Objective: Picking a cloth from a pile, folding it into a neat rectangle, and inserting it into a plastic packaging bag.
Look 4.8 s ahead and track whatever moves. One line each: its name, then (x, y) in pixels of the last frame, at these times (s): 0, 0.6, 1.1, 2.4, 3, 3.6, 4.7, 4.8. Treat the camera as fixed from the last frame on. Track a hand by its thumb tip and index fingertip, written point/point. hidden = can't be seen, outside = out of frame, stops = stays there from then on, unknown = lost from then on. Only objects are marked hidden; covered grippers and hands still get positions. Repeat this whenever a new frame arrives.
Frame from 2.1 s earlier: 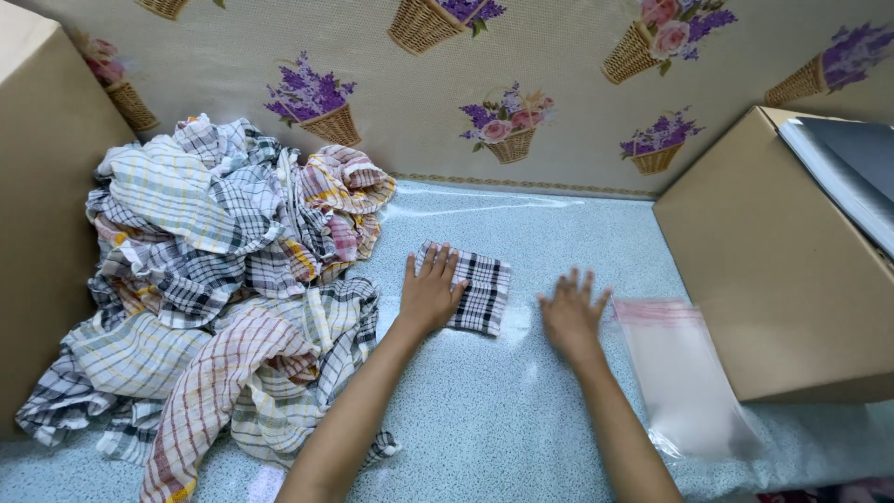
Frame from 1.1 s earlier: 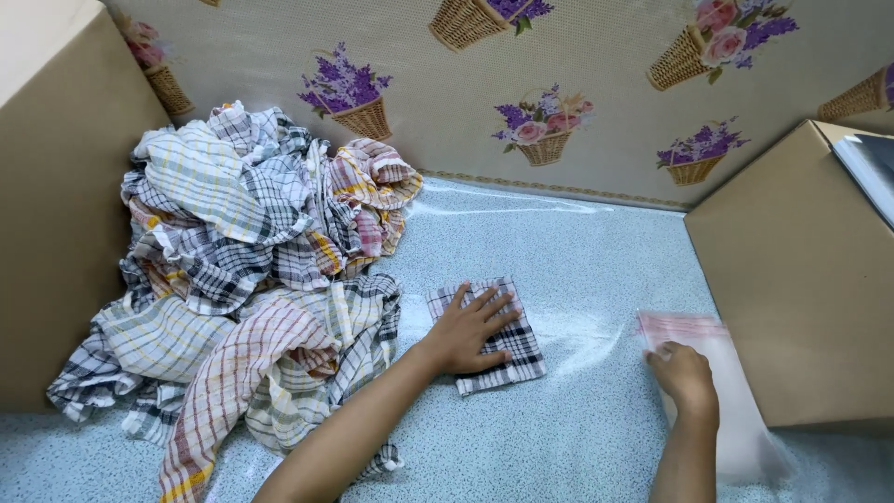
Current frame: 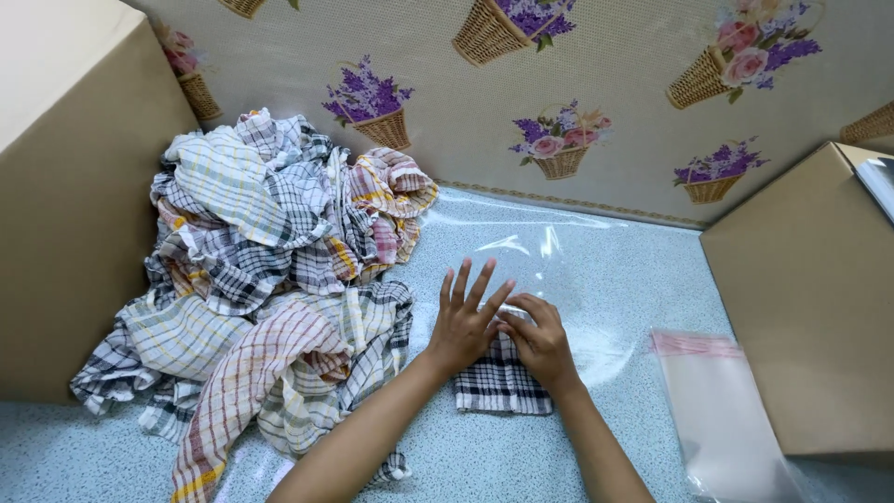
folded black-and-white plaid cloth: (503, 363) (503, 363) (503, 363) (503, 363) (503, 363) (503, 363) (554, 359) (554, 357)
clear plastic packaging bag: (524, 277) (522, 272) (517, 269) (501, 269) (504, 269) (504, 269) (489, 275) (490, 275)
left hand: (502, 313)/(511, 284) (489, 299)/(489, 295) (513, 328)/(526, 318) (496, 299)/(495, 283) (499, 307)/(502, 309) (487, 299)/(497, 297) (474, 303)/(475, 291) (475, 304)/(476, 291)
right hand: (500, 322)/(499, 313) (534, 308)/(548, 294) (504, 328)/(529, 279) (514, 319)/(499, 309) (523, 311)/(520, 309) (540, 307)/(536, 303) (525, 342)/(512, 338) (521, 345)/(510, 333)

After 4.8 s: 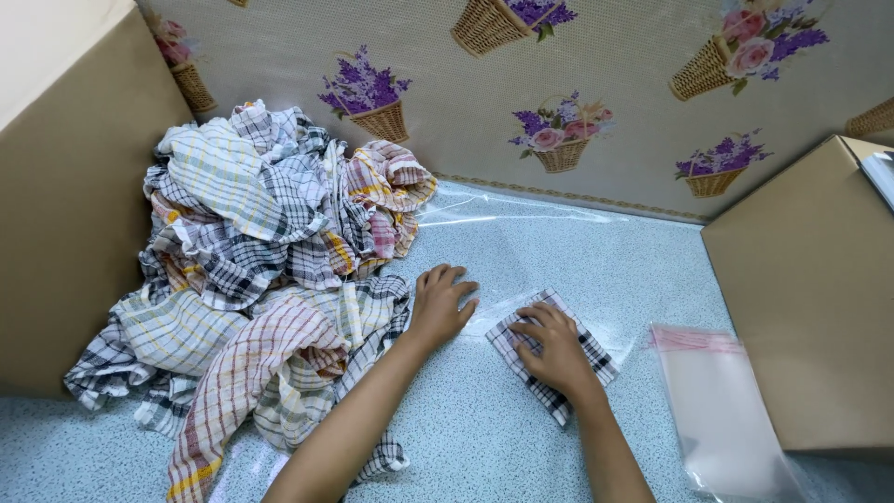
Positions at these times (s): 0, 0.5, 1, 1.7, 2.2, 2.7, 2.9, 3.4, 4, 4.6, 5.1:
folded black-and-white plaid cloth: (553, 355) (562, 348) (545, 351) (541, 354) (538, 357) (537, 362) (536, 363) (527, 361) (532, 358) (520, 354) (520, 350)
right hand: (520, 343)/(509, 331) (514, 327)/(528, 308) (494, 327)/(503, 307) (488, 329)/(500, 310) (540, 311)/(562, 300) (545, 323)/(579, 291) (547, 323)/(567, 289) (548, 310)/(545, 291) (501, 341)/(516, 312) (484, 343)/(487, 313) (478, 333)/(493, 302)

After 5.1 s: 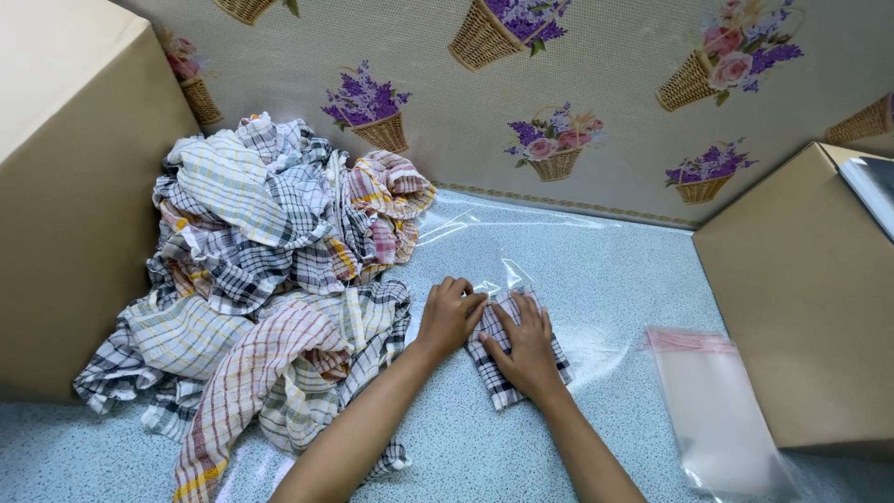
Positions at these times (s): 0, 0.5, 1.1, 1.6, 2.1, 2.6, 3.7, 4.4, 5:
folded black-and-white plaid cloth: (517, 351) (515, 350) (518, 336) (520, 338) (512, 329) (514, 329) (500, 309) (487, 272) (491, 276)
left hand: (482, 304)/(482, 301) (455, 286)/(447, 269) (457, 287)/(448, 271) (451, 292)/(456, 272) (451, 289)/(448, 270) (450, 289)/(449, 270) (442, 289)/(446, 272) (441, 290)/(442, 264) (443, 284)/(446, 263)
right hand: (476, 334)/(490, 305) (473, 337)/(493, 304) (475, 332)/(491, 291) (481, 337)/(486, 306) (470, 328)/(496, 287) (466, 325)/(503, 281) (468, 306)/(474, 273) (456, 267)/(462, 242) (465, 271)/(469, 256)

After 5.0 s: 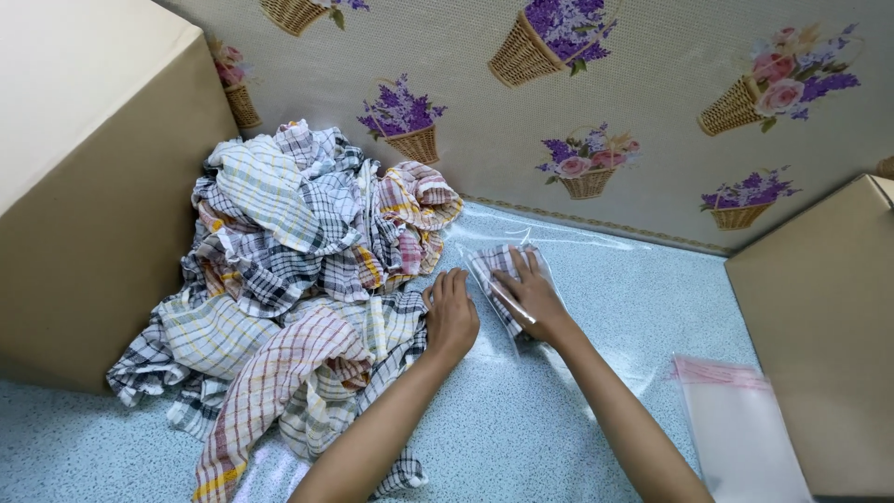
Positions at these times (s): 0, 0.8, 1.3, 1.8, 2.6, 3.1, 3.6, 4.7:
folded black-and-white plaid cloth: (514, 292) (520, 310) (523, 315) (520, 326) (522, 325) (523, 325) (521, 324) (545, 364)
clear plastic packaging bag: (513, 296) (520, 315) (523, 312) (520, 325) (522, 325) (523, 325) (520, 327) (502, 311)
left hand: (464, 297)/(468, 276) (463, 308)/(474, 283) (464, 307)/(474, 284) (474, 303)/(474, 295) (473, 305)/(472, 293) (474, 305)/(473, 294) (473, 301)/(472, 287) (514, 331)/(509, 314)
right hand: (488, 286)/(492, 270) (482, 317)/(492, 283) (504, 352)/(506, 305) (503, 353)/(504, 315) (490, 317)/(513, 293) (486, 311)/(508, 287) (487, 352)/(508, 312) (562, 376)/(566, 360)

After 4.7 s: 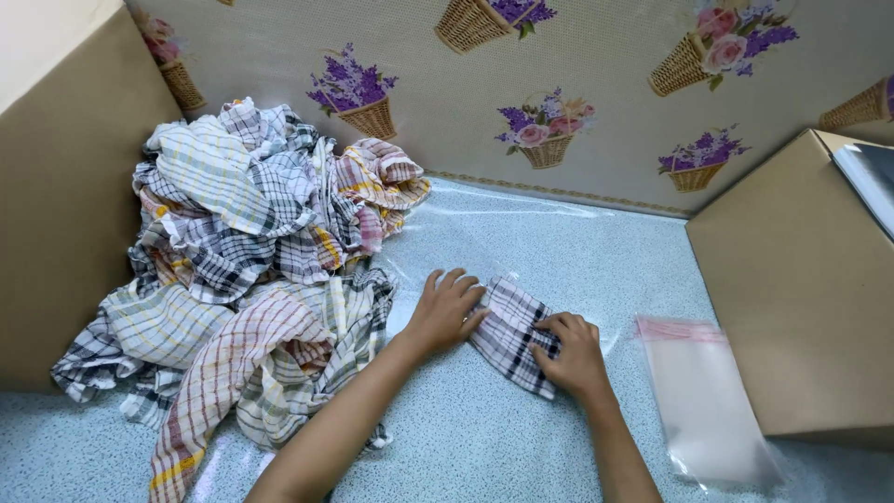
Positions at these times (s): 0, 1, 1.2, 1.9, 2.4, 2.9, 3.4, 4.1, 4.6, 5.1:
left hand: (484, 305)/(479, 289) (492, 324)/(494, 319) (493, 324)/(500, 315) (489, 315)/(504, 299) (482, 324)/(479, 303) (489, 331)/(489, 327) (477, 326)/(477, 320) (532, 371)/(520, 323) (503, 337)/(503, 309) (497, 335)/(499, 304)
right hand: (533, 346)/(537, 330) (550, 354)/(545, 337) (554, 353)/(553, 343) (560, 350)/(558, 334) (554, 346)/(554, 332) (539, 330)/(541, 322) (539, 328)/(543, 324) (546, 330)/(532, 320) (500, 354)/(507, 321) (538, 352)/(550, 322)

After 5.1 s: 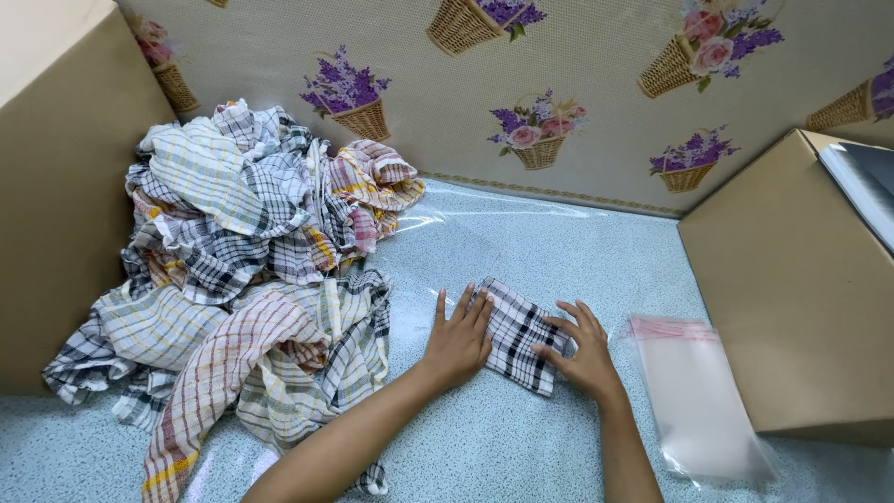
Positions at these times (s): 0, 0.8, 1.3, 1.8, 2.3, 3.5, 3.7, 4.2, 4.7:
left hand: (490, 334)/(492, 304) (520, 361)/(503, 315) (519, 362)/(504, 315) (519, 363)/(504, 315) (519, 361)/(504, 315) (459, 287)/(453, 265) (459, 292)/(454, 273) (456, 288)/(459, 275) (462, 299)/(464, 282)
right hand: (530, 351)/(543, 322) (535, 350)/(536, 337) (536, 347)/(536, 342) (533, 333)/(537, 325) (539, 339)/(538, 330) (479, 350)/(474, 327) (475, 343)/(470, 314) (473, 310)/(482, 288) (473, 318)/(484, 295)

